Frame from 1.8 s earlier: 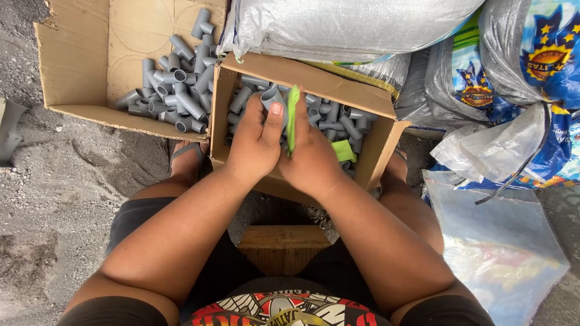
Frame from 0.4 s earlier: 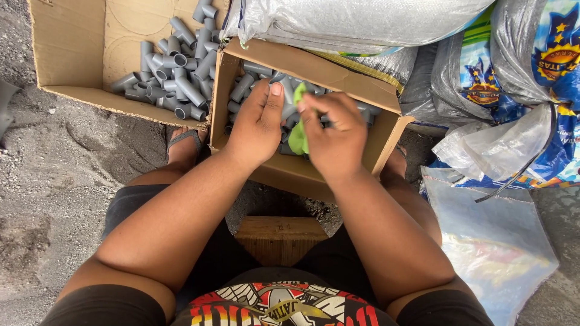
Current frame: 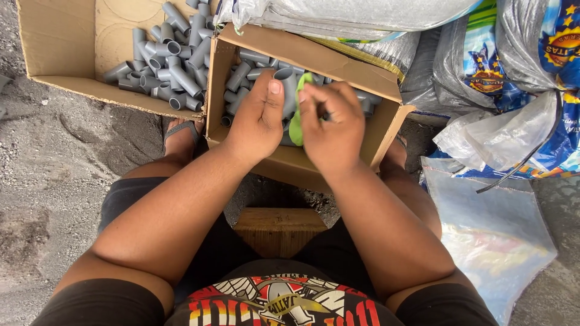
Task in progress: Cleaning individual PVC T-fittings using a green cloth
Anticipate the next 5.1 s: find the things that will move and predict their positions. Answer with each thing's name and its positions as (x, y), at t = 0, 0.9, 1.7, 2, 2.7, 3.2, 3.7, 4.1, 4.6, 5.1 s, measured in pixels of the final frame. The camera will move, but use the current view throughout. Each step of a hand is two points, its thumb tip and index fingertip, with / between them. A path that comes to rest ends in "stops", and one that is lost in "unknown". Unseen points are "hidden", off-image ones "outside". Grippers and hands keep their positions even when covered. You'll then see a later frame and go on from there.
green cloth: (297, 122) (299, 121) (305, 118) (299, 124) (291, 121) (295, 120) (294, 123) (285, 125) (285, 129) (297, 122)
gray PVC T-fitting: (286, 89) (289, 96) (291, 86) (289, 88) (280, 76) (285, 80) (289, 82) (283, 81) (288, 81) (286, 91)
left hand: (270, 82)/(287, 97) (280, 85)/(276, 106) (300, 104)/(290, 79) (294, 101)/(283, 89) (283, 80)/(282, 57) (276, 75)/(277, 62) (277, 79)/(281, 63) (271, 70)/(276, 64) (277, 73)/(282, 63) (279, 71)/(290, 91)
right hand: (307, 91)/(304, 84) (306, 88)/(307, 75) (314, 84)/(313, 68) (303, 93)/(298, 79) (295, 97)/(292, 86) (306, 91)/(292, 83) (303, 90)/(294, 84) (279, 112)/(289, 114) (283, 106)/(283, 108) (306, 94)/(295, 105)

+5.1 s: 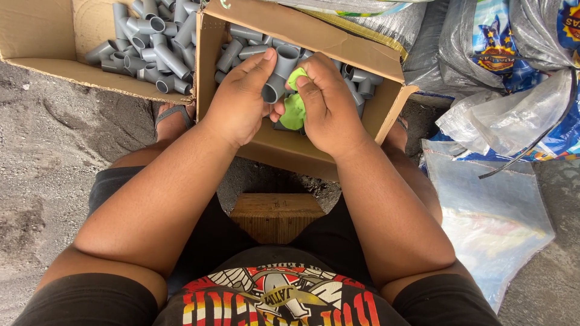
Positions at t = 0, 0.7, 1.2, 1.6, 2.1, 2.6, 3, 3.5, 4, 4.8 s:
green cloth: (293, 107) (286, 109) (296, 115) (289, 123) (288, 102) (289, 113) (287, 106) (293, 119) stops
gray PVC T-fitting: (281, 72) (275, 69) (291, 81) (283, 93) (291, 82) (259, 66) (274, 85) (303, 82) (288, 82) (283, 76)
left hand: (273, 50)/(285, 73) (250, 38)/(283, 73) (284, 60)/(302, 59) (271, 76)/(293, 74) (280, 75)/(303, 70) (249, 57)/(259, 45) (266, 76)/(277, 55) (282, 87)/(291, 59) (284, 91)/(273, 87) (268, 68)/(267, 79)
right hand: (303, 76)/(291, 88) (295, 77)/(293, 67) (315, 75)/(312, 67) (302, 89)/(300, 84) (298, 104)/(288, 98) (272, 104)/(277, 63) (267, 106)/(283, 65) (315, 80)/(298, 87) (323, 63)/(310, 65) (279, 107)/(272, 95)

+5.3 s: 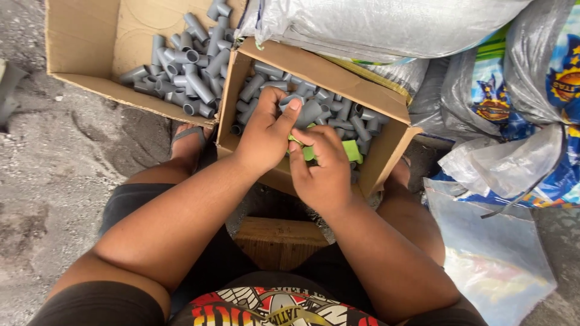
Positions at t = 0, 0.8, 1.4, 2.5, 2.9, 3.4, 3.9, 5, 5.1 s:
green cloth: (309, 150) (307, 140) (334, 155) (335, 148) (338, 154) (317, 145) (298, 145) (297, 153) (301, 147)
gray PVC T-fitting: (302, 110) (281, 122) (287, 115) (331, 126) (333, 128) (306, 124) (265, 108) (277, 114) (282, 112)
left hand: (290, 101)/(288, 107) (278, 104)/(277, 114) (269, 100)/(270, 107) (316, 106)/(321, 115) (317, 106)/(329, 99) (293, 107)/(303, 105) (270, 106)/(270, 90) (265, 102)/(286, 93) (280, 113)/(294, 100)
right hand: (295, 144)/(292, 133) (302, 129)/(298, 121) (276, 146)/(272, 141) (353, 126)/(354, 120) (352, 136)/(352, 134) (323, 136)/(321, 122) (281, 128)/(275, 117) (275, 132)/(271, 134) (285, 126)/(281, 131)

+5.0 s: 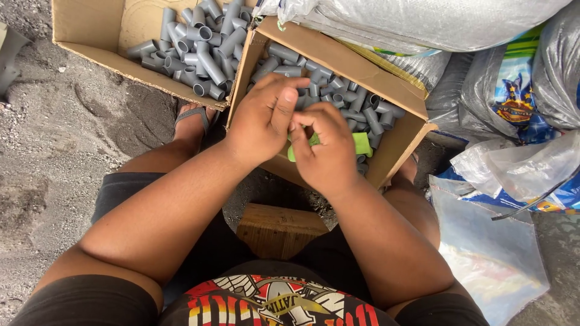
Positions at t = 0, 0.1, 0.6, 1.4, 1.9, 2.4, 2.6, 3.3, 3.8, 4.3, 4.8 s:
green cloth: (317, 143) (322, 137) (321, 137) (310, 139) (295, 135) (304, 130) (316, 133) (315, 123) (325, 123) (322, 130) (327, 132)
gray PVC T-fitting: (304, 101) (309, 100) (321, 110) (305, 114) (272, 98) (286, 103) (297, 107) (231, 67) (206, 32) stops
left hand: (289, 87)/(310, 80) (304, 100)/(318, 87) (319, 110)/(317, 90) (319, 117)/(320, 94) (297, 111)/(287, 89) (291, 86)/(299, 104) (300, 88)/(308, 113) (230, 61)/(241, 76) (306, 96)/(302, 74) (353, 128)/(353, 97) (364, 107)/(349, 76)
right hand: (296, 120)/(292, 122) (307, 114)/(302, 119) (318, 119)/(312, 122) (325, 114)/(316, 103) (305, 108)/(303, 104) (312, 110)/(307, 106) (318, 113)/(313, 109) (333, 105)/(334, 85) (349, 99)/(347, 88) (372, 116)/(375, 86) (388, 120)/(380, 92)

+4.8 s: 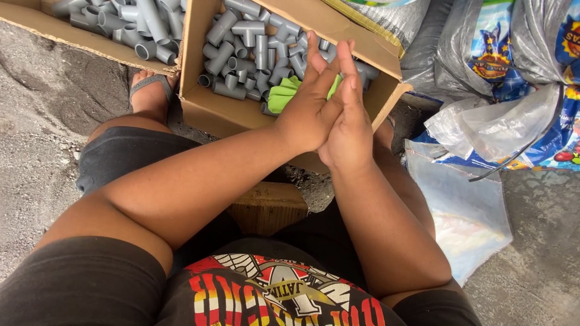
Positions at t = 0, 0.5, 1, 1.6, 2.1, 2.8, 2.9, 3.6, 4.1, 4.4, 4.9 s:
green cloth: (286, 95) (312, 106) (324, 103) (313, 87) (290, 104) (323, 90) (323, 85) (302, 93) (300, 80) (279, 87) (304, 60)
gray PVC T-fitting: hidden hidden hidden hidden hidden (289, 70) (292, 60) (274, 68) (269, 66) (248, 71) (276, 61)
left hand: (327, 64)/(311, 28) (318, 32)/(303, 69) (330, 50)/(312, 82) (251, 50)/(238, 41) (234, 62)/(227, 51) (288, 63)/(303, 50) (293, 69)/(305, 31) (302, 69)/(298, 39) (287, 68)/(284, 54) (268, 65)/(266, 56) (290, 65)/(290, 39)
right hand: (352, 78)/(344, 46) (322, 101)/(332, 61) (326, 102)/(362, 37) (317, 85)/(316, 91) (302, 105)/(296, 87) (336, 81)/(329, 63) (324, 84)/(332, 64) (306, 75)/(301, 57) (304, 67)/(313, 64) (278, 87)/(277, 68) (311, 73)/(302, 49)

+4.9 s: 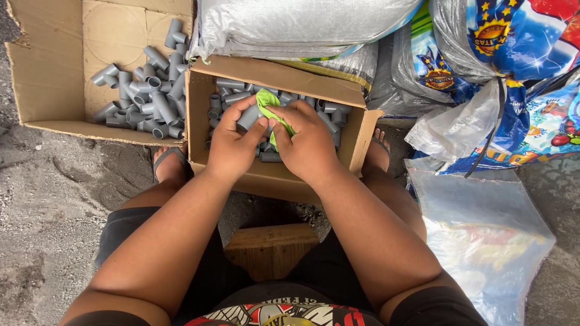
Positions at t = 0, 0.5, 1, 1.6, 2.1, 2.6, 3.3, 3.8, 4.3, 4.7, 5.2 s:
green cloth: (271, 110) (275, 103) (281, 120) (276, 118) (285, 117) (280, 116) (280, 115) (282, 117) (280, 116) (263, 113) (270, 117)
gray PVC T-fitting: (251, 117) (265, 119) (266, 123) (262, 125) (267, 127) (265, 127) (265, 125) (266, 124) (260, 121) (252, 124) (254, 122)
left hand: (262, 117)/(259, 99) (277, 118)/(268, 96) (279, 122)/(267, 100) (274, 126)/(269, 100) (273, 131)/(273, 98) (274, 133)/(265, 96) (270, 128)/(259, 114) (269, 134)/(260, 104) (266, 129)/(256, 105) (262, 123)/(250, 109) (263, 124)/(252, 107)
right hand: (279, 119)/(268, 103) (282, 118)/(272, 106) (280, 118)/(279, 104) (273, 121)/(274, 103) (281, 111)/(278, 105) (280, 114)/(276, 105) (279, 117)/(275, 102) (284, 114)/(282, 102) (282, 114)/(279, 95) (266, 122)/(262, 102) (268, 127)/(271, 97)

